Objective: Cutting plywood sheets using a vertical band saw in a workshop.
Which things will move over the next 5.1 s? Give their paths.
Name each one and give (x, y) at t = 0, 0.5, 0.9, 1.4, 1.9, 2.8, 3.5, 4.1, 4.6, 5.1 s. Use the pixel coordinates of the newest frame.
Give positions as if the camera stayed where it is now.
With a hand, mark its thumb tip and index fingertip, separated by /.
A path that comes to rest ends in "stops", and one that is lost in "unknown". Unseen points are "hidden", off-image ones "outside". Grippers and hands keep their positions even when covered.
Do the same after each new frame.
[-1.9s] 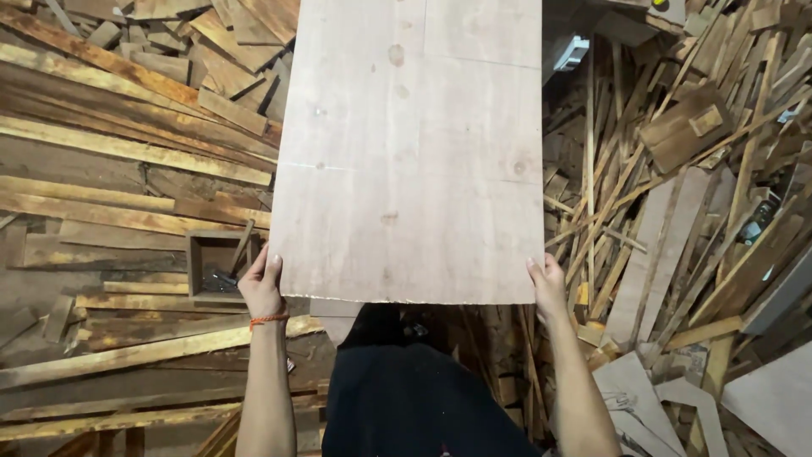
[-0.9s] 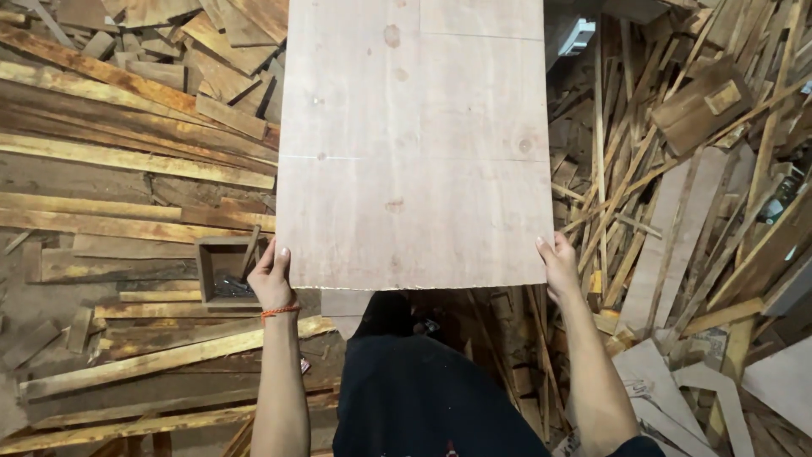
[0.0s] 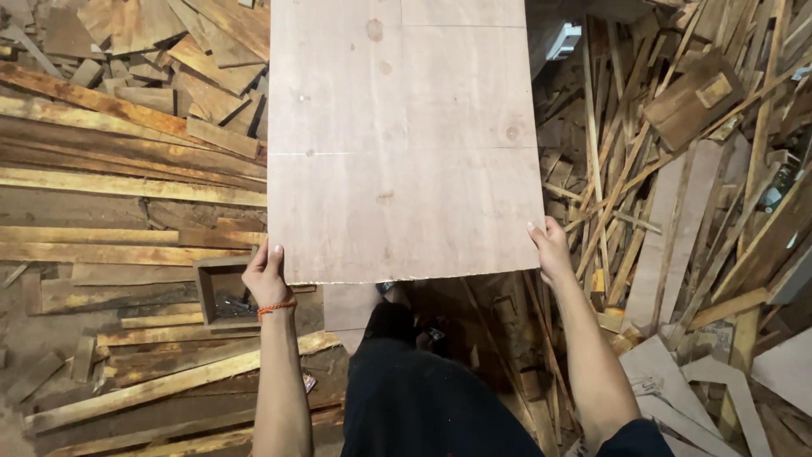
large pale plywood sheet: (402, 135) (401, 124) (401, 119) (401, 116) (404, 101) (418, 67) (420, 57) (421, 50) (416, 37) (415, 26)
left hand: (278, 247)/(270, 232) (273, 238)/(265, 222) (272, 232)/(264, 216) (268, 229)/(258, 213) (269, 225)/(258, 208) (273, 210)/(262, 193) (273, 201)/(261, 183) (276, 186)/(263, 169) (274, 179)/(261, 164) (271, 174)/(260, 159)
right hand: (529, 224)/(527, 219) (524, 216)/(522, 210) (523, 211)/(520, 203) (522, 207)/(519, 199) (525, 199)/(522, 191) (529, 187)/(525, 179) (533, 177)/(530, 169) (534, 163)/(530, 157) (534, 156)/(530, 150) (532, 149)/(527, 143)

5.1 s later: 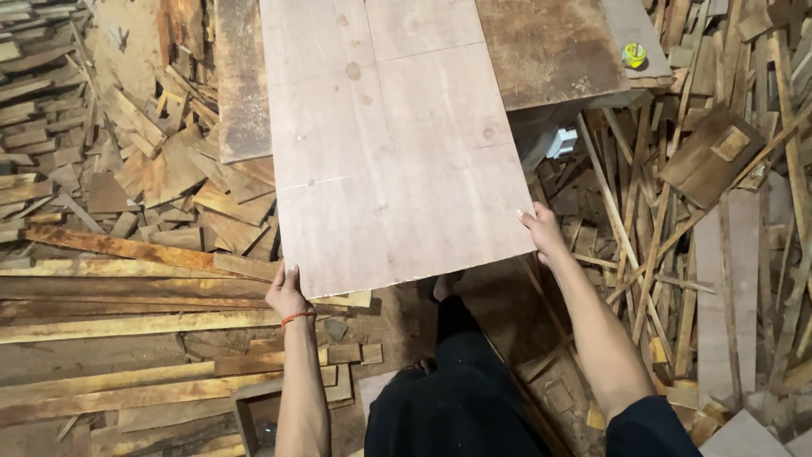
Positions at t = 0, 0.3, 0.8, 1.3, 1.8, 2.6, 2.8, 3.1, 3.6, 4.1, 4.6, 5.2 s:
large pale plywood sheet: (388, 140) (388, 137) (388, 135) (388, 131) (388, 124) (386, 119) stops
left hand: (294, 266)/(287, 256) (294, 263)/(287, 254) (295, 260)/(288, 250) (294, 248)/(288, 238) (296, 241)/(291, 232) (298, 231)/(287, 226) (300, 228)/(288, 224) (300, 224)/(290, 220) (299, 220)/(291, 215) (297, 223)/(276, 222) (307, 214)/(296, 204) (339, 234)/(324, 198)
right hand: (518, 212)/(515, 209) (517, 208)/(515, 205) (516, 205)/(513, 203) (514, 196)/(512, 194) (512, 189)/(511, 187) (507, 177)/(507, 176) (506, 174)/(505, 174) (504, 170)/(504, 170) (502, 167)/(502, 168) (500, 167)/(516, 167) (471, 205)/(481, 161) (469, 199)/(479, 155)

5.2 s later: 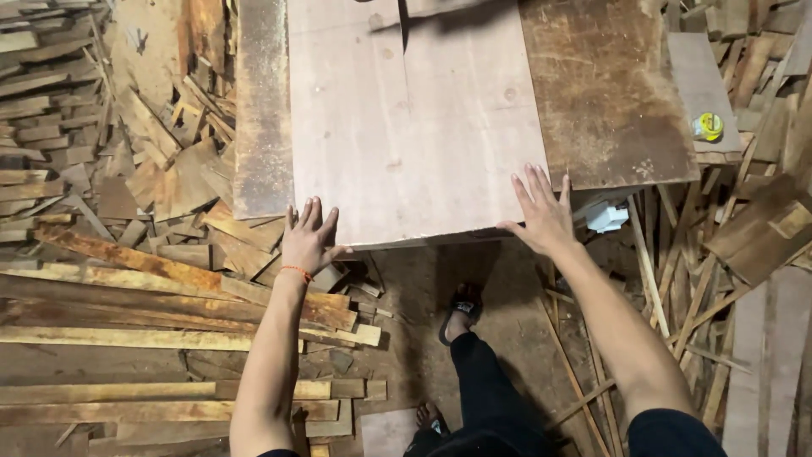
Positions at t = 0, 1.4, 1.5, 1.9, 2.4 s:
large pale plywood sheet: (414, 117) (411, 106) (410, 104) (407, 83) (450, 38)
left hand: (351, 249)/(336, 207) (348, 193)/(334, 155) (349, 188)/(334, 151) (347, 150)/(333, 114) (334, 92)/(321, 59)
right hand: (499, 225)/(516, 175) (484, 167)/(503, 119) (483, 163)/(502, 115) (477, 123)/(496, 80) (472, 59)/(493, 18)

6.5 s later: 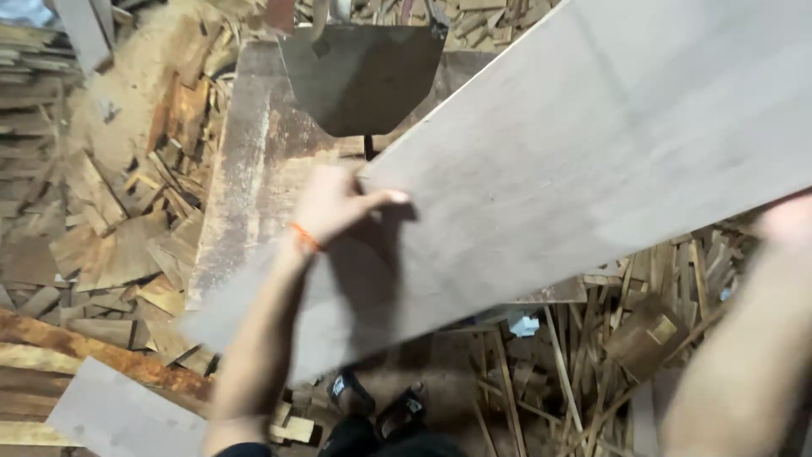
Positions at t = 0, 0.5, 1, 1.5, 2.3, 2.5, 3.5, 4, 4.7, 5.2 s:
large pale plywood sheet: (533, 178) (296, 257) (295, 262) (300, 245) (307, 239) (306, 239) (309, 231) (310, 225) (320, 207) (317, 184)
left hand: (402, 199)/(375, 186) (323, 254)/(310, 210) (341, 317)/(337, 275) (347, 294)/(328, 260) (348, 288)/(328, 255) (347, 287)/(327, 254) (345, 280)/(326, 248) (345, 274)/(326, 244) (348, 250)/(328, 222) (354, 221)/(333, 195)
right hand: outside/(772, 148) (460, 329)/(455, 330) (444, 312)/(457, 273) (445, 302)/(455, 257) (445, 298)/(458, 255) (445, 297)/(458, 254) (440, 289)/(455, 248) (439, 284)/(453, 243) (438, 265)/(449, 226) (436, 233)/(446, 198)

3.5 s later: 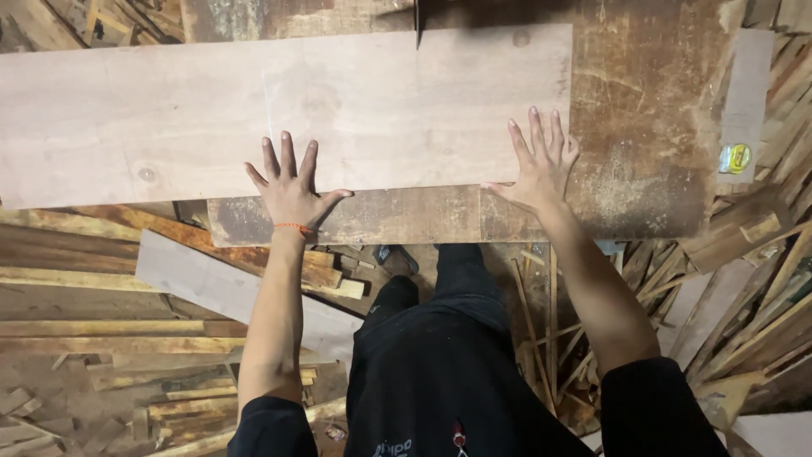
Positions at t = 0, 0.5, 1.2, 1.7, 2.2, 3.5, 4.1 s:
large pale plywood sheet: (279, 117) (279, 106) (286, 65) (269, 12) outside (385, 275) (275, 283)
left hand: (350, 191)/(313, 140) (348, 183)/(311, 132) (347, 144)/(306, 91) (349, 85)/(304, 28) (343, 30)/outside (385, 325)/(391, 299) (375, 328)/(401, 305)
right hand: (483, 188)/(512, 121) (482, 180)/(510, 113) (482, 144)/(507, 72) (484, 83)/(508, 6) (501, 25)/outside outside (480, 314)/(499, 303)

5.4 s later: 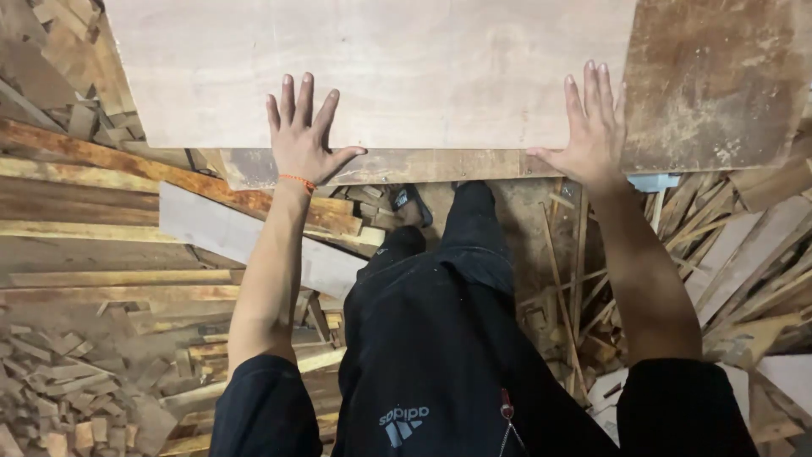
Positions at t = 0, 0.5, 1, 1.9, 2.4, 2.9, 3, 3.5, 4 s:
large pale plywood sheet: (378, 74) (376, 79) (374, 70) (375, 69) (376, 66) (376, 69) (377, 70) (380, 72) (377, 48)
left hand: (367, 150)/(335, 92) (370, 145)/(337, 89) (371, 138)/(337, 81) (370, 133)/(336, 76) (371, 129)/(335, 73) (369, 126)/(333, 68) (371, 125)/(334, 67) (370, 120)/(333, 61) (369, 112)/(331, 53)
right hand: (527, 154)/(573, 78) (533, 145)/(576, 67) (536, 142)/(579, 63) (533, 135)/(577, 51) (534, 129)/(577, 47) (532, 121)/(577, 42) (532, 120)/(576, 41) (532, 118)/(577, 40) (535, 105)/(580, 20)

